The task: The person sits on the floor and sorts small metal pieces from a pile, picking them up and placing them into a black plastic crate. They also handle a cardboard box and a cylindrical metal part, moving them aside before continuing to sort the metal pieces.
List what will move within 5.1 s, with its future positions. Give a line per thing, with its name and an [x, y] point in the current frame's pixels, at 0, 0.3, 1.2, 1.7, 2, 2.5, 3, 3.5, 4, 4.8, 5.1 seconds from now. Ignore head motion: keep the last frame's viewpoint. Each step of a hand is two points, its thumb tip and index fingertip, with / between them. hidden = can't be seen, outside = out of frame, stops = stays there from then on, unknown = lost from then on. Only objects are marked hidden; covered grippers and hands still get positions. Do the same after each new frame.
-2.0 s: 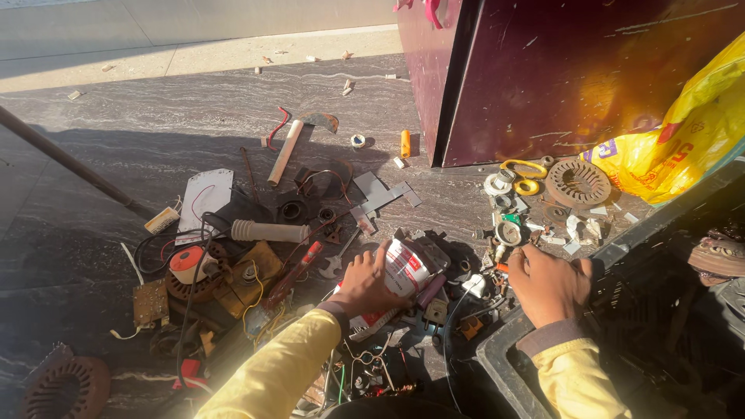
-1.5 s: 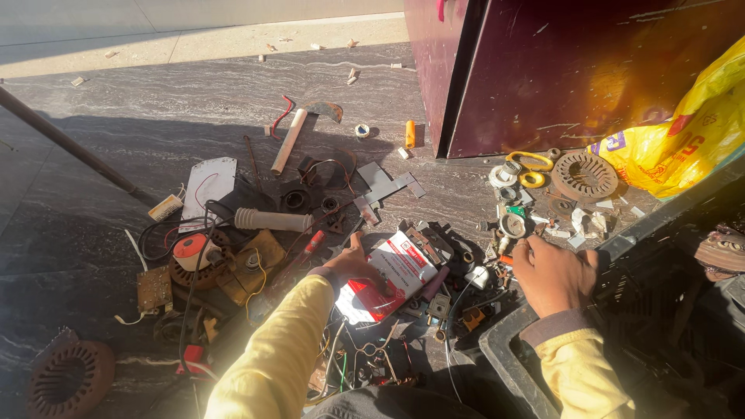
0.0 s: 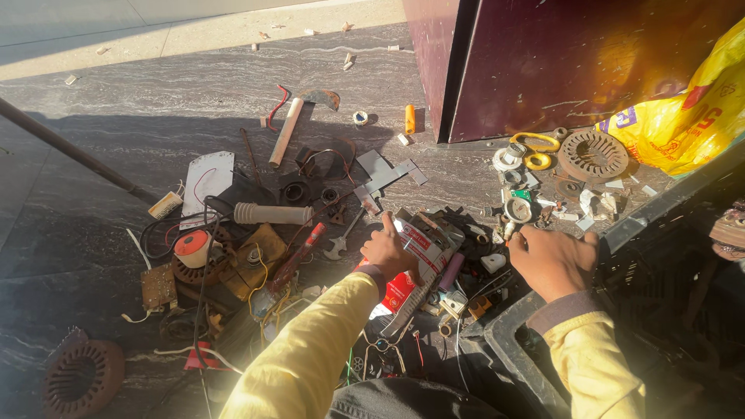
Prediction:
red and white cardboard box: [410, 265] [415, 262] [443, 250] [436, 247] [424, 242] [394, 224] [388, 220] [377, 218] [374, 157] [460, 188] [484, 208]
heap of small flat metal plates: [445, 229] [455, 230] hidden hidden [489, 248] [477, 237] [481, 233] [478, 230] [377, 204] stops
left hand: [420, 280]/[383, 214] [424, 266]/[409, 201] [454, 252]/[473, 210] [440, 265]/[446, 228] [426, 266]/[421, 218] [409, 257]/[466, 235] [415, 255]/[460, 243] [405, 258]/[444, 245] [380, 204]/[423, 208] [419, 226]/[407, 146] [443, 242]/[432, 167]
right hand: [517, 237]/[526, 251] [523, 237]/[529, 250] [522, 231]/[527, 241] [530, 222]/[535, 232] [527, 222]/[532, 231] [526, 219]/[530, 228] [525, 224]/[528, 228] [525, 227]/[525, 228] [527, 219]/[534, 234] [511, 228]/[547, 188] [477, 255]/[528, 206]

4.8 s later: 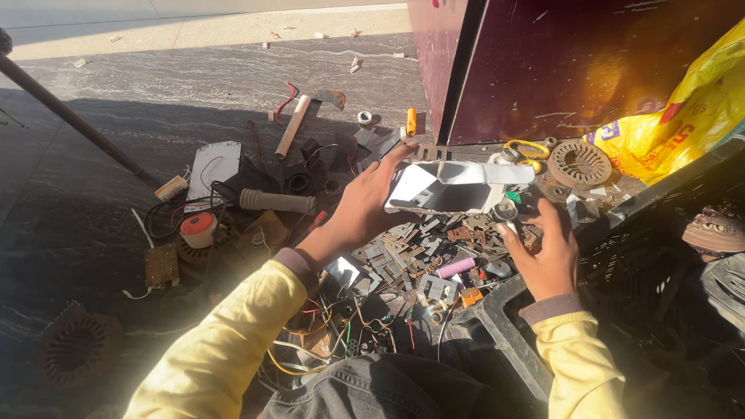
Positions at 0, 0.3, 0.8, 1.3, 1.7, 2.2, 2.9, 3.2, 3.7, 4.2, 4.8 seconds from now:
red and white cardboard box: [456, 189] [478, 209] [475, 204] [482, 220] [489, 212] [488, 217] [496, 215] [498, 216] [490, 223] [484, 224] [486, 229]
left hand: [416, 223]/[410, 147] [438, 238]/[432, 167] [462, 244]/[424, 170] [471, 225]/[460, 180] [480, 200]/[474, 166] [472, 182]/[473, 139] [469, 189]/[477, 156] [470, 188]/[478, 164] [467, 195]/[480, 173] [467, 171]/[459, 137] [457, 213]/[497, 160]
right hand: [501, 230]/[535, 194] [468, 253]/[517, 210] [484, 244]/[531, 202] [484, 244]/[512, 195] [498, 241]/[533, 180] [501, 235]/[533, 192] [503, 230]/[536, 192] [507, 228]/[538, 188] [499, 229]/[546, 185] [495, 223]/[538, 180] [503, 228]/[536, 171]

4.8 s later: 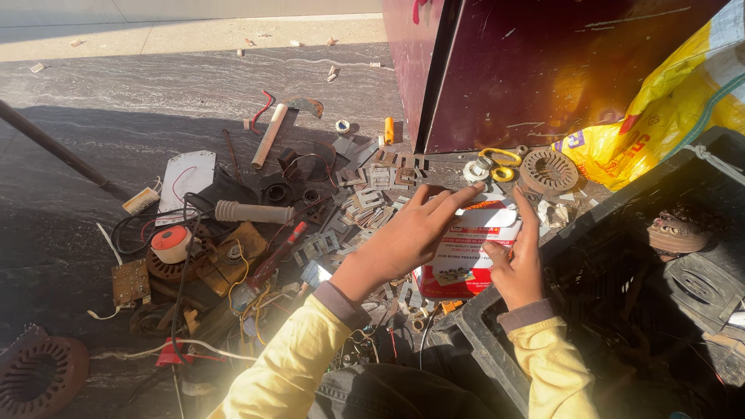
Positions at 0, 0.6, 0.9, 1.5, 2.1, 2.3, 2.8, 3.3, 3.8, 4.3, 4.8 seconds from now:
red and white cardboard box: [468, 249] [463, 249] [464, 247] [471, 251] [475, 251] [476, 253] [477, 254] [480, 240] [331, 189] [126, 298] [129, 270]
left hand: [439, 235]/[476, 184] [450, 208]/[457, 175] [455, 222]/[469, 185] [473, 234]/[466, 197] [468, 231]/[482, 199] [462, 235]/[487, 203] [458, 245]/[488, 188] [459, 252]/[497, 212] [323, 222]/[290, 161] [101, 332]/[91, 351] [229, 266]/[170, 252]
right hand: [484, 246]/[514, 191] [479, 249]/[510, 192] [483, 249]/[510, 191] [489, 253]/[499, 210] [485, 251]/[496, 206] [486, 252]/[499, 206] [490, 251]/[500, 218] [502, 248]/[510, 237] [486, 232]/[484, 225] stops

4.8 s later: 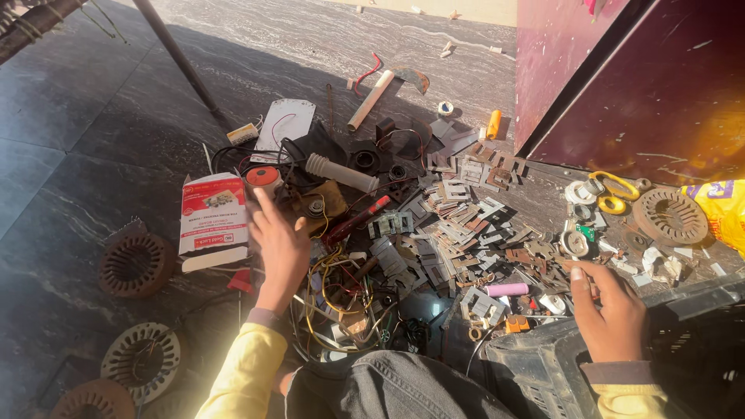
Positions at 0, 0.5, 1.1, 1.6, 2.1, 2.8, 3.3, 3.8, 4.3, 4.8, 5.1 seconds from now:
dark grey bent sheet piece: [320, 145] [320, 145] [314, 153] [310, 155] [310, 157] [303, 156] [339, 130] [546, 219] [606, 243] [619, 233] [617, 232]
left hand: [302, 225]/[257, 197] [350, 179]/[345, 155] [362, 166]/[352, 164] [351, 161]/[341, 149] [342, 178]/[342, 164] [334, 164]/[333, 151] [348, 110]/[333, 91] [501, 242]/[503, 218] [574, 311]/[589, 288] [604, 291]/[608, 228] [596, 289]/[599, 225]
right hand: [575, 275]/[575, 264] [600, 265]/[583, 254] [600, 273]/[593, 255] [596, 276]/[587, 259] [569, 281]/[564, 263] [569, 280]/[560, 264] [585, 280]/[573, 264] [583, 263]/[563, 266] [597, 273]/[612, 246] [654, 275]/[640, 251] [621, 276]/[630, 246]

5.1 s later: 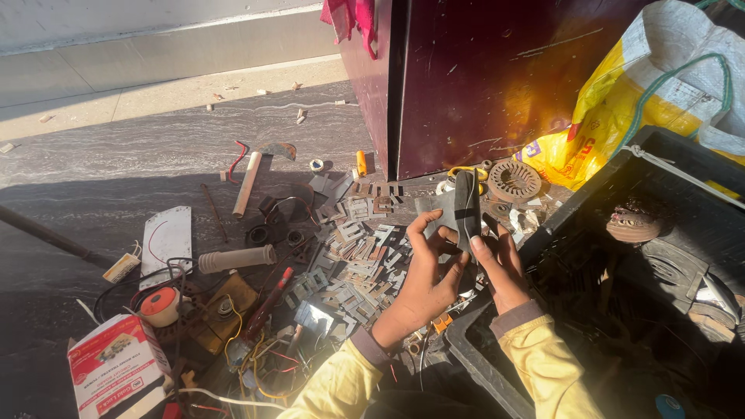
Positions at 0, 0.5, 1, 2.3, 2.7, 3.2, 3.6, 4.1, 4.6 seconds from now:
dark grey bent sheet piece: [454, 212] [444, 222] [423, 229] [419, 236] [419, 244] [435, 229] [442, 221] [445, 228] [425, 223]
left hand: [463, 260]/[441, 213] [462, 263]/[437, 224] [469, 254]/[432, 211] [464, 263]/[430, 208] [466, 274]/[441, 215] [477, 261]/[441, 208] [484, 243]/[453, 195] [488, 242]/[434, 191] [459, 252]/[423, 192]
right hand: [477, 242]/[478, 216] [473, 249]/[464, 256] [474, 243]/[465, 241] [471, 242]/[469, 237] [477, 262]/[467, 241] [480, 250]/[480, 239] [492, 236]/[491, 234] [496, 231]/[490, 238] [465, 259]/[468, 218]

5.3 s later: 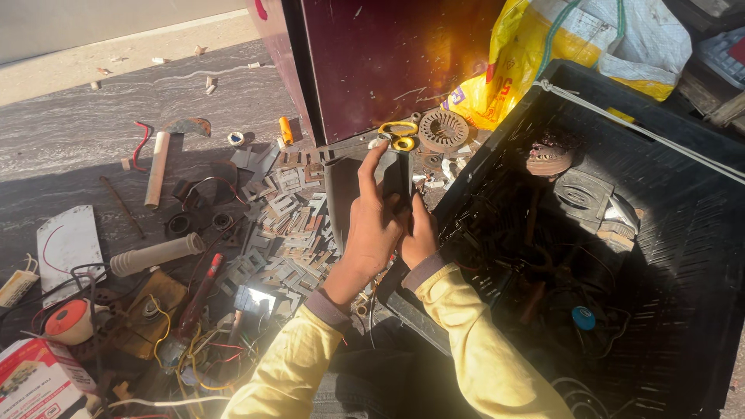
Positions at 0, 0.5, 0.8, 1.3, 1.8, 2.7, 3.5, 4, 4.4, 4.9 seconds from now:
dark grey bent sheet piece: [365, 193] [437, 201] [478, 219] [512, 244] [535, 254] [551, 235] [576, 238] stops
heap of small flat metal plates: [291, 221] [291, 221] [291, 221] [291, 221] [291, 221] [291, 221] [291, 221] [291, 221] [304, 230] [308, 223]
left hand: [402, 207]/[377, 142] [471, 226]/[465, 176] [500, 238]/[510, 198] [517, 239]/[501, 193] [497, 258]/[476, 203] [527, 261]/[522, 203] [512, 254]/[522, 218] [337, 264]/[301, 218] [351, 274]/[313, 215] [337, 279]/[325, 219]
right hand: [393, 213]/[397, 189] [460, 224]/[468, 195] [509, 248]/[511, 220] [525, 270]/[532, 246] [552, 278]/[565, 257] [579, 277]/[600, 264] [529, 273]/[549, 249] [514, 272]/[519, 248] [516, 273]/[519, 251] [512, 274]/[510, 260]

